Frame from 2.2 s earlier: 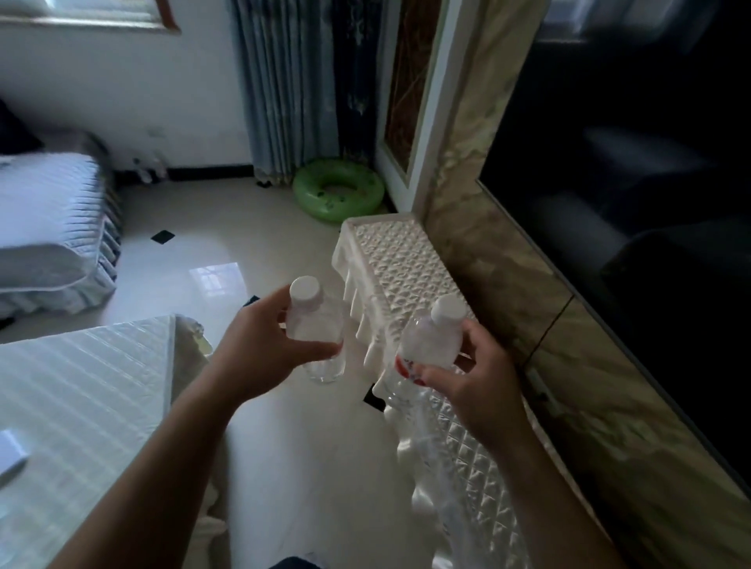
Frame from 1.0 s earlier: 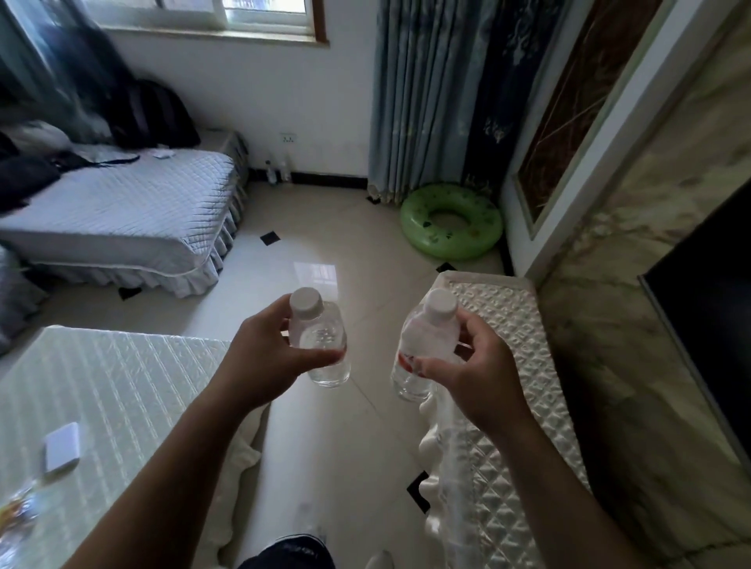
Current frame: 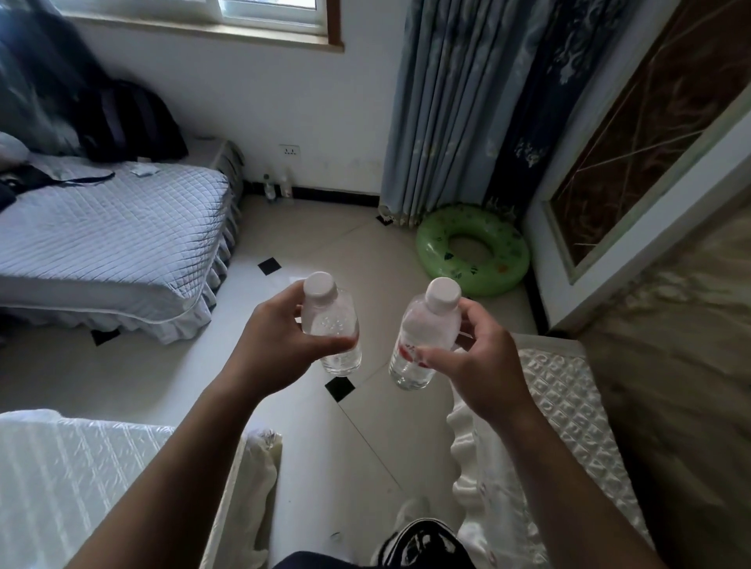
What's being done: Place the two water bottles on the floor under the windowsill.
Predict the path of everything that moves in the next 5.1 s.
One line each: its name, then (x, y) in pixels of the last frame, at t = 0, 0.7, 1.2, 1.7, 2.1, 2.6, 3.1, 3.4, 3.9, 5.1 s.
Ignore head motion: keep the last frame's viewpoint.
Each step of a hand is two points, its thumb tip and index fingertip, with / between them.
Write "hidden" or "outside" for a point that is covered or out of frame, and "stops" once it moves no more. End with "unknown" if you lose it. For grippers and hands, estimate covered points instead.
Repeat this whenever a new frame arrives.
clear water bottle with white cap: (331, 324) (343, 191) (312, 144) (266, 91) (260, 68) (263, 39) (254, 30) (244, 14) (247, 6) (285, 79)
clear water bottle with white cap: (425, 333) (410, 192) (371, 140) (313, 92) (306, 70) (305, 38) (295, 27) (283, 17) (281, 10) (309, 89)
left hand: (359, 341)/(337, 292) (362, 203)/(342, 176) (328, 151)/(312, 131) (279, 100)/(267, 83) (272, 74)/(261, 61) (274, 45)/(263, 34) (263, 34)/(254, 24) (251, 18)/(246, 9) (253, 12)/(250, 1) (290, 84)/(286, 73)
right hand: (416, 354)/(433, 305) (405, 203)/(409, 176) (367, 148)/(371, 128) (310, 98)/(316, 83) (301, 72)/(308, 64) (302, 42)/(305, 32) (290, 30)/(296, 22) (278, 20)/(285, 13) (276, 12)/(285, 6) (305, 94)/(310, 86)

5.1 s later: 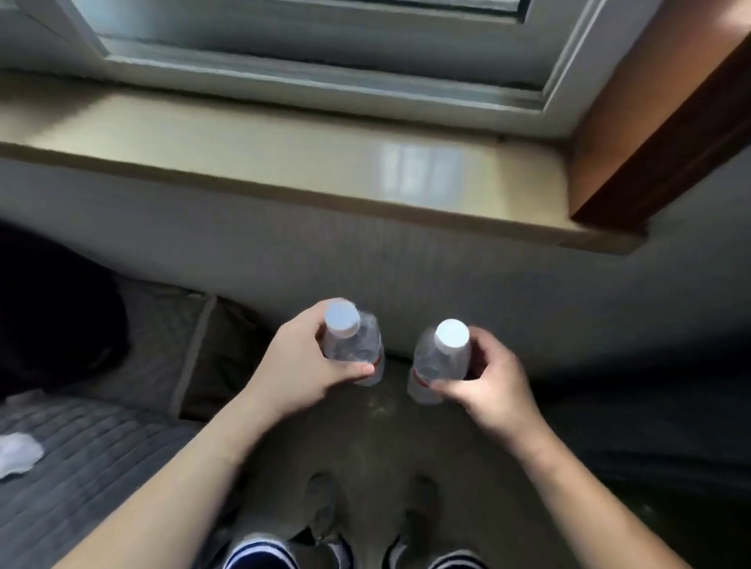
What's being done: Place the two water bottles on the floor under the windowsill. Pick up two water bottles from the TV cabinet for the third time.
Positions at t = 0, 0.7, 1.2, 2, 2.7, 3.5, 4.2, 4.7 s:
clear water bottle with white cap: (353, 343) (373, 368) (370, 374) (370, 381) stops
clear water bottle with white cap: (440, 359) (408, 376) (397, 375) (398, 381) stops
left hand: (373, 371)/(357, 312) (381, 382)/(379, 358) (377, 387)/(374, 367) (378, 392)/(373, 370) (374, 396)/(370, 370) (382, 392)/(371, 357) (365, 375)/(362, 348) (342, 324)/(335, 315)
right hand: (426, 388)/(444, 336) (398, 387)/(411, 365) (392, 389)/(397, 365) (391, 394)/(398, 372) (393, 394)/(400, 371) (393, 400)/(404, 366) (397, 369)/(403, 347) (398, 330)/(403, 312)

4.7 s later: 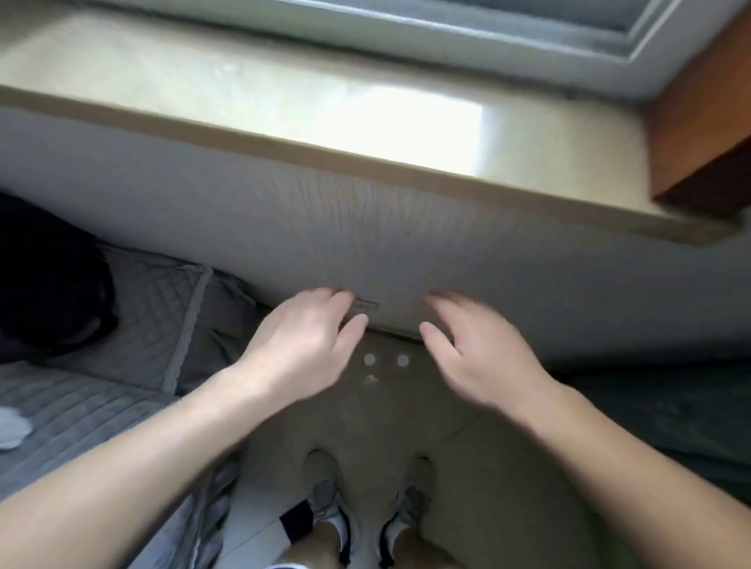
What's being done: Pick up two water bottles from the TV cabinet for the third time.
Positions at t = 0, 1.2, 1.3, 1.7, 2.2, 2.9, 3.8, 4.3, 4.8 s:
left hand: (363, 312)/(351, 300) (376, 426)/(313, 228) unknown

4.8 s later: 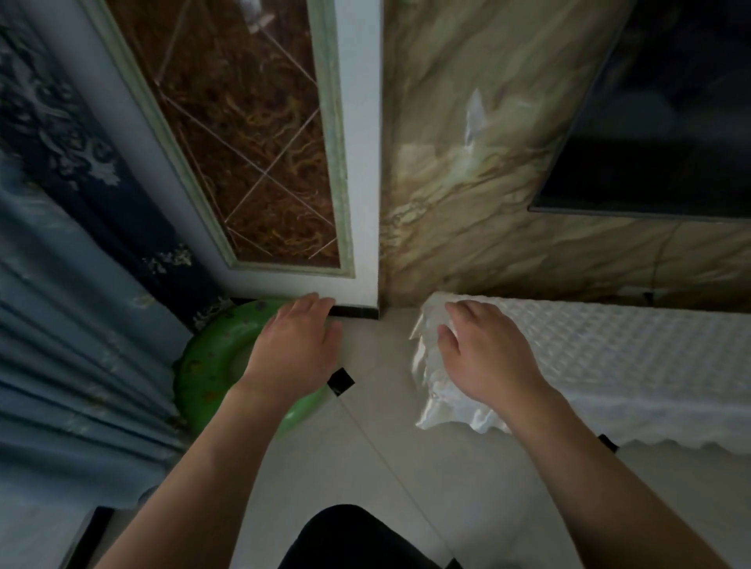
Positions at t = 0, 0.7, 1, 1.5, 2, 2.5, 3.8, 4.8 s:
left hand: (333, 323)/(327, 303) (605, 330)/(576, 318) (660, 317)/(621, 307) (680, 268)/(647, 264) outside/(740, 236) outside outside outside
right hand: (445, 327)/(452, 321) (715, 343)/(699, 337) outside outside outside outside outside outside

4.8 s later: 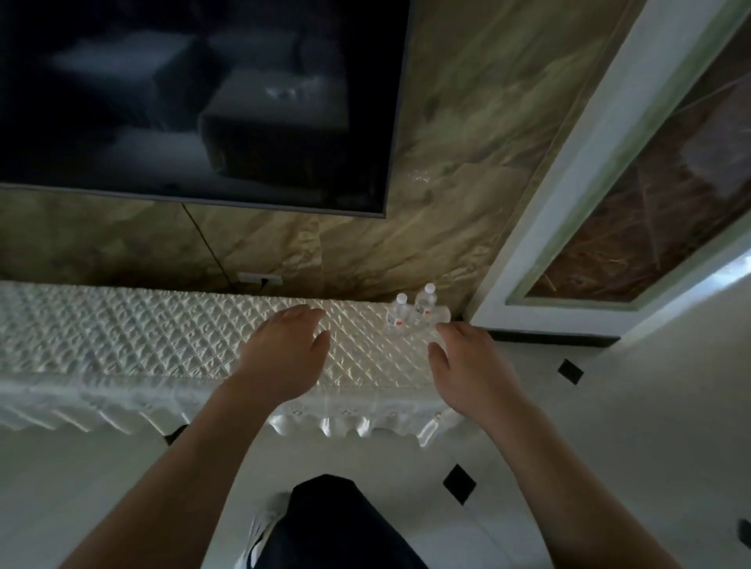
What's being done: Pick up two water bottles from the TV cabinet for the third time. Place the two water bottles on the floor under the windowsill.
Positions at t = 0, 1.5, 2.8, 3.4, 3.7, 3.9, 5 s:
clear water bottle with white cap: (398, 312) (398, 312) (398, 312) (398, 308) (400, 301) (406, 288) (442, 196)
clear water bottle with white cap: (425, 302) (425, 302) (425, 302) (425, 297) (430, 290) (438, 280) (489, 171)
left hand: (325, 330)/(322, 308) (427, 251)/(412, 243) (402, 321)/(383, 296) (404, 318)/(391, 301) (407, 312)/(393, 294) (413, 300)/(401, 280) (454, 204)/(427, 187)
right hand: (433, 341)/(436, 332) (484, 234)/(478, 236) (421, 306)/(428, 290) (419, 303)/(426, 292) (425, 296)/(430, 286) (432, 287)/(437, 276) (488, 175)/(481, 159)

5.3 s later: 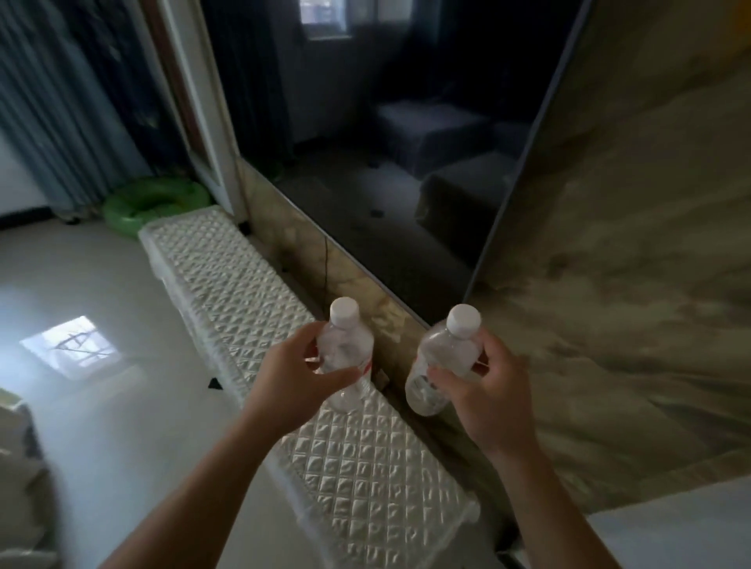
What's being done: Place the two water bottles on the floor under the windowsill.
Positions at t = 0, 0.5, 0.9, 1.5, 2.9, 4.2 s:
clear water bottle with white cap: (345, 353) (123, 331) outside outside outside outside
clear water bottle with white cap: (445, 359) (235, 328) (48, 303) outside outside outside
left hand: (362, 377)/(339, 329) (142, 351)/(122, 312) outside outside outside outside
right hand: (428, 364)/(452, 329) (209, 336)/(238, 299) (20, 321)/(43, 288) outside outside outside

